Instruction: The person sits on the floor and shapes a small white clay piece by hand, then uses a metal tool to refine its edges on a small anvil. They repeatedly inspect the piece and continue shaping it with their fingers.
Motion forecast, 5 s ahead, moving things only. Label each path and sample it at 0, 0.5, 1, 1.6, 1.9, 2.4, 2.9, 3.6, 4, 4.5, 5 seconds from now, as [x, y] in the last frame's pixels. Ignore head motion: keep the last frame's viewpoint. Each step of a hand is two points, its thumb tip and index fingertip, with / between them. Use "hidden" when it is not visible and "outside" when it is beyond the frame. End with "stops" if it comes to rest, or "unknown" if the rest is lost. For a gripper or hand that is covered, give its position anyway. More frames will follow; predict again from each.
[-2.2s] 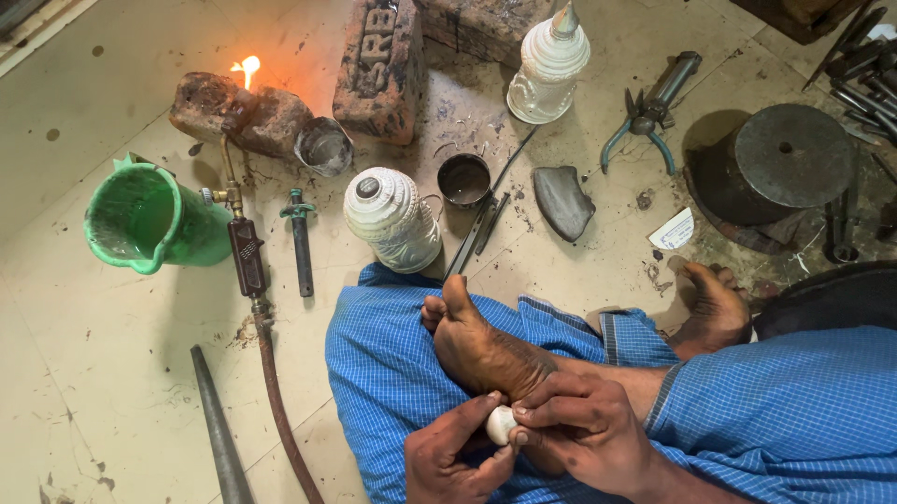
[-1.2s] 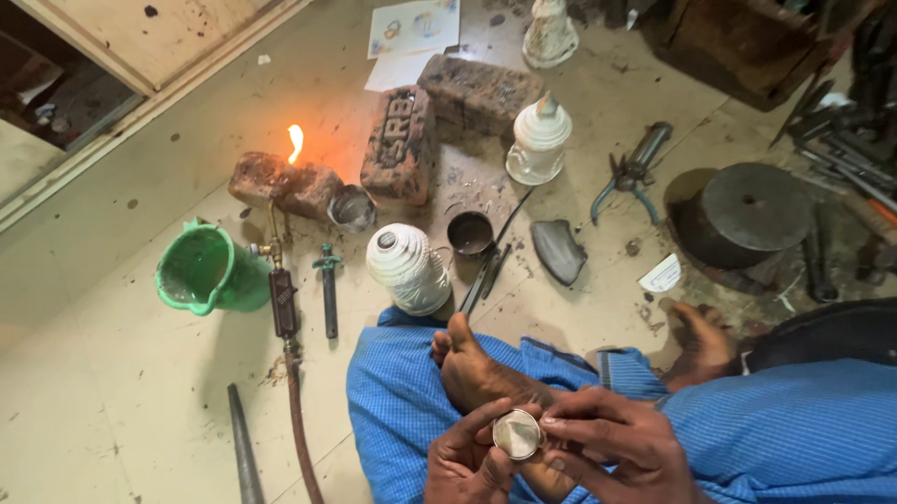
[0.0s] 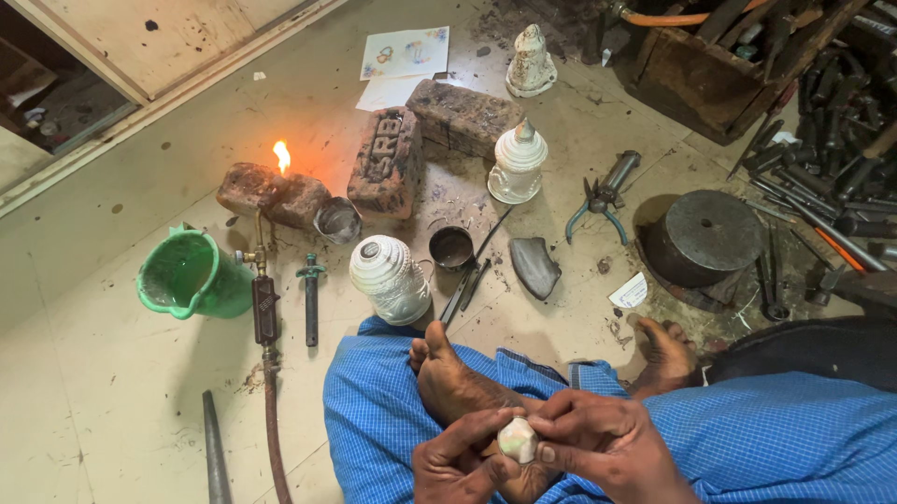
small silvery-white cone piece: [517, 440] [516, 429] [515, 429] [519, 442] [519, 443] [519, 437] [525, 430] [529, 410] [551, 372] [428, 224] [363, 235]
left hand: [508, 463]/[507, 419] [511, 453]/[507, 412] [512, 452]/[505, 411] [514, 470]/[511, 427] [513, 469]/[512, 430] [515, 460]/[501, 412] [506, 450]/[508, 417] [532, 431]/[508, 402] [549, 390]/[505, 346] [375, 276]/[379, 275] [299, 264]/[322, 243]
right hand: [547, 455]/[538, 434] [548, 452]/[535, 416] [546, 453]/[530, 413] [538, 458]/[526, 429] [542, 454]/[528, 430] [547, 446]/[532, 408] [553, 439]/[542, 414] [555, 419]/[539, 392] [550, 397]/[555, 335] [419, 240]/[420, 183] [354, 248]/[339, 188]

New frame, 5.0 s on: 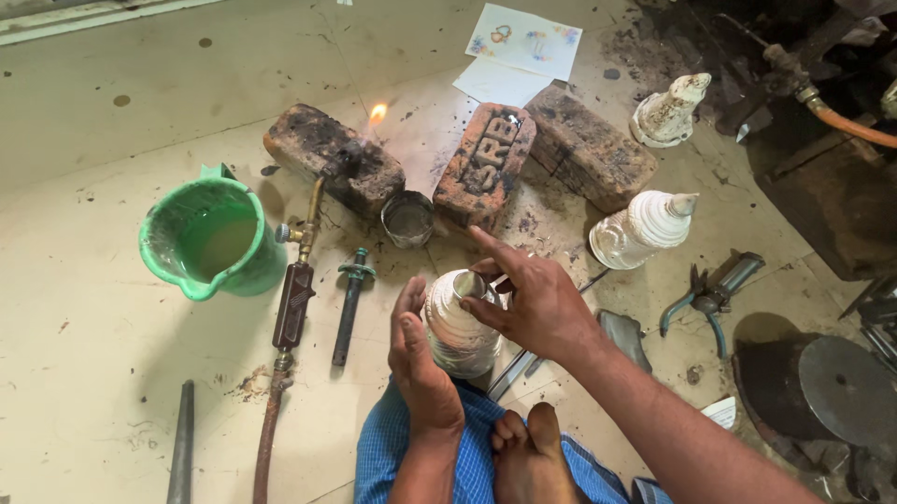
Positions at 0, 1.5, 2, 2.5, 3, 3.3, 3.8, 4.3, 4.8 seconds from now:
small silvery-white cone piece: [468, 286] [504, 294] stops
left hand: [399, 316]/[416, 281] [659, 466]/[620, 426] [605, 481]/[565, 466] [600, 495]/[564, 479] outside outside [602, 495]/[566, 492] [606, 495]/[574, 496] outside/[607, 490]
right hand: [465, 308]/[472, 226] [629, 452]/[627, 398] [660, 479]/[655, 419] [662, 482]/[656, 423] [651, 477]/[648, 419] [645, 477]/[639, 429] [624, 467]/[615, 423] [625, 465]/[614, 419] [624, 460]/[614, 414]

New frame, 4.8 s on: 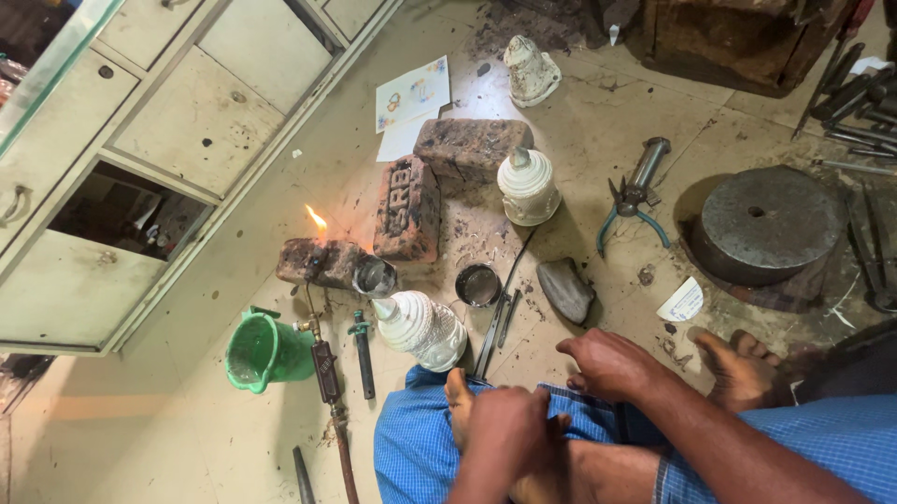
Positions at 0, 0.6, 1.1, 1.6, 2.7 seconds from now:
small silvery-white cone piece: [384, 308] [384, 311] [439, 333] [497, 385] [508, 396]
left hand: [563, 413]/[541, 411] [398, 317]/[379, 292] [450, 350]/[439, 307] [508, 401]/[495, 352] [519, 423]/[506, 368]
right hand: [574, 381]/[562, 346] [574, 383]/[561, 347] [542, 367]/[532, 330] [529, 407]/[512, 373] [541, 394]/[522, 378]

